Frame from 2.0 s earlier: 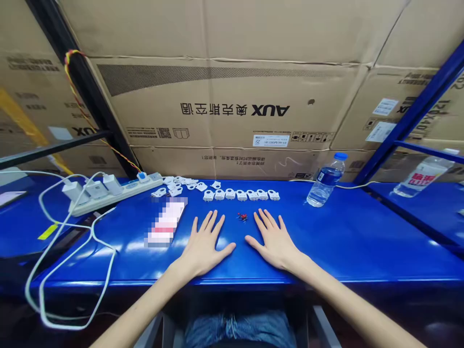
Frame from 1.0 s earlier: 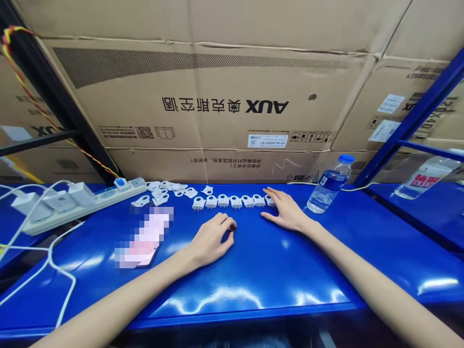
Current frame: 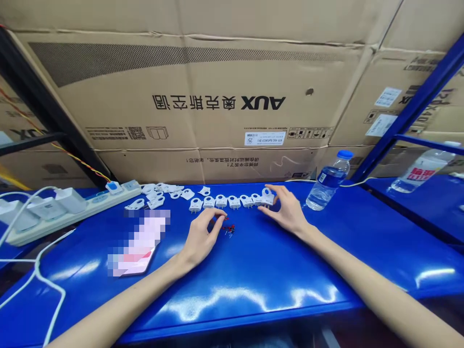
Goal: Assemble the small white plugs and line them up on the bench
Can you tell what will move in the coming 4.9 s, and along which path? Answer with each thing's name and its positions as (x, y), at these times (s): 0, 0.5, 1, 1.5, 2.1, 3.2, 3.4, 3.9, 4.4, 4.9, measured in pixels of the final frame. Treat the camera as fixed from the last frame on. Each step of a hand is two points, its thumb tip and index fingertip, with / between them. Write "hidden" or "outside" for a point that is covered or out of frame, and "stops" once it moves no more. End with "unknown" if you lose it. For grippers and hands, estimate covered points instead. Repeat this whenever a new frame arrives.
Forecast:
small white plug with ring top: (268, 197) (243, 214) (238, 220) (238, 224) (240, 221) (273, 196) hidden hidden hidden hidden
small white plug with ring top: (257, 199) (257, 199) (257, 199) (257, 199) (257, 199) (257, 199) (257, 199) (257, 194) (249, 198) (246, 203)
tiny red component: (225, 217) (230, 219) (230, 219) (233, 223) (235, 222) hidden hidden hidden hidden hidden
left hand: (224, 215)/(227, 217) (228, 222)/(231, 219) (227, 220)/(230, 220) (231, 224)/(233, 224) (232, 225)/(235, 223) (232, 230)/(231, 227) (232, 231)/(231, 228) (224, 228)/(228, 229) (232, 232)/(233, 230) (226, 231)/(230, 232)
right hand: (260, 205)/(264, 187) (238, 224)/(236, 204) (233, 235)/(231, 210) (231, 243)/(231, 211) (233, 240)/(233, 209) (267, 204)/(267, 191) (263, 208)/(261, 198) (262, 205)/(260, 197) (254, 210)/(250, 203) (252, 215)/(248, 208)

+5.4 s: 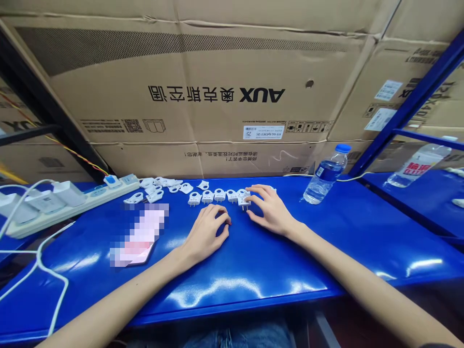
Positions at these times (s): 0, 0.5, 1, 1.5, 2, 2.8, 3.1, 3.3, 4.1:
small white plug with ring top: (244, 198) (240, 203) (232, 212) (232, 212) (231, 212) (255, 190) stops
left hand: (226, 224)/(230, 225) (228, 215)/(230, 215) (226, 214)/(226, 213) (227, 215)/(228, 216) (226, 213)/(229, 213) (225, 222)/(226, 220) (222, 220)/(226, 221) stops
right hand: (248, 210)/(245, 203) (245, 215)/(240, 208) (242, 221)/(233, 215) (242, 222)/(234, 216) (240, 224)/(234, 216) (259, 199)/(256, 190) (262, 199)/(258, 191) (263, 200)/(259, 193) (272, 195)/(270, 193)

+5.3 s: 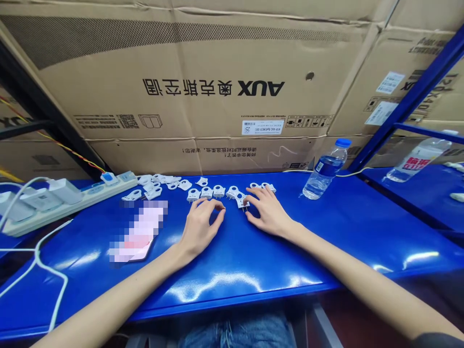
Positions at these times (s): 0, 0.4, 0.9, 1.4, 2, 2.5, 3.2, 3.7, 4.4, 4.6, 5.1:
small white plug with ring top: (242, 200) (242, 204) (236, 206) (236, 208) (234, 210) (234, 212) (237, 205) (247, 189) stops
right hand: (247, 212)/(244, 206) (246, 211)/(243, 205) (242, 214)/(236, 203) (241, 216)/(235, 205) (240, 217)/(233, 207) (238, 218)/(234, 209) (240, 212)/(239, 202) (249, 196)/(248, 193) (246, 192)/(247, 192) (247, 192)/(247, 192) (244, 195)/(243, 190)

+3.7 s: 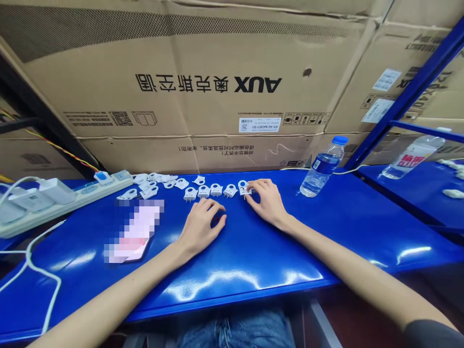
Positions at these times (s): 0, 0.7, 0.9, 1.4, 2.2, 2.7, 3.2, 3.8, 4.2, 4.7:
left hand: (224, 214)/(224, 212) (224, 215)/(224, 214) (224, 215)/(225, 214) (217, 213)/(217, 213) (219, 210)/(217, 209) (219, 210)/(217, 209) (222, 208)/(223, 208) (218, 210)/(218, 213) (214, 204)/(221, 203) (221, 211)/(223, 210)
right hand: (246, 194)/(246, 191) (244, 190)/(244, 190) (244, 190)/(245, 190) (241, 194)/(240, 189) (234, 202)/(231, 199) (244, 195)/(237, 195) (241, 197)/(235, 196) stops

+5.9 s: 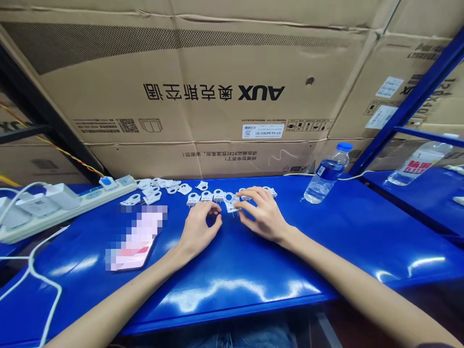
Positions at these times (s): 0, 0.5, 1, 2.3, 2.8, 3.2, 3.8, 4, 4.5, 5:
small white plug with ring top: (231, 202) (228, 208) (228, 209) (228, 211) (227, 211) (227, 211) (231, 196) stops
left hand: (218, 214)/(221, 213) (220, 210)/(221, 210) (221, 210)/(223, 211) (221, 211)/(225, 211) (223, 211)/(225, 212) (223, 211)/(226, 210) (218, 213)/(221, 213) (215, 215)/(218, 216) (214, 216)/(216, 218) (209, 216)/(211, 218)
right hand: (241, 208)/(235, 207) (238, 214)/(232, 213) (238, 214)/(232, 213) (236, 216)/(231, 214) (235, 217)/(229, 215) (234, 216)/(228, 213) (238, 203)/(235, 200) (237, 196)/(235, 193) (237, 197)/(235, 196) (232, 198)/(227, 192)

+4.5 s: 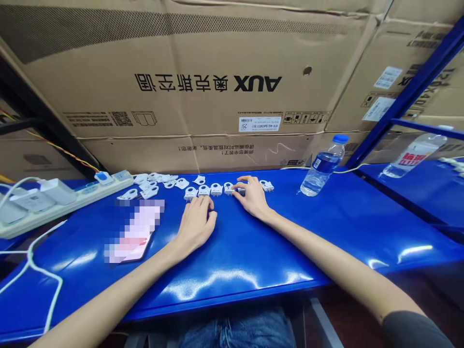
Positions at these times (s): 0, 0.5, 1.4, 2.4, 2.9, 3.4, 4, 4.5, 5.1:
small white plug with ring top: (216, 189) (216, 189) (217, 188) (223, 201) (221, 202) (221, 200) (216, 189) stops
left hand: (211, 210)/(212, 211) (206, 209)/(208, 212) (208, 211)/(210, 215) (214, 205)/(216, 206) (215, 204)/(216, 204) (213, 200)/(212, 204) (211, 213)/(210, 212) (208, 213)/(210, 213) (207, 212)/(210, 213)
right hand: (233, 191)/(232, 190) (228, 192)/(224, 186) (226, 196)/(221, 193) (232, 207)/(227, 204) (229, 208)/(224, 206) (228, 207)/(224, 205) (220, 192)/(218, 190) (221, 193)/(218, 191) (225, 194)/(221, 184)

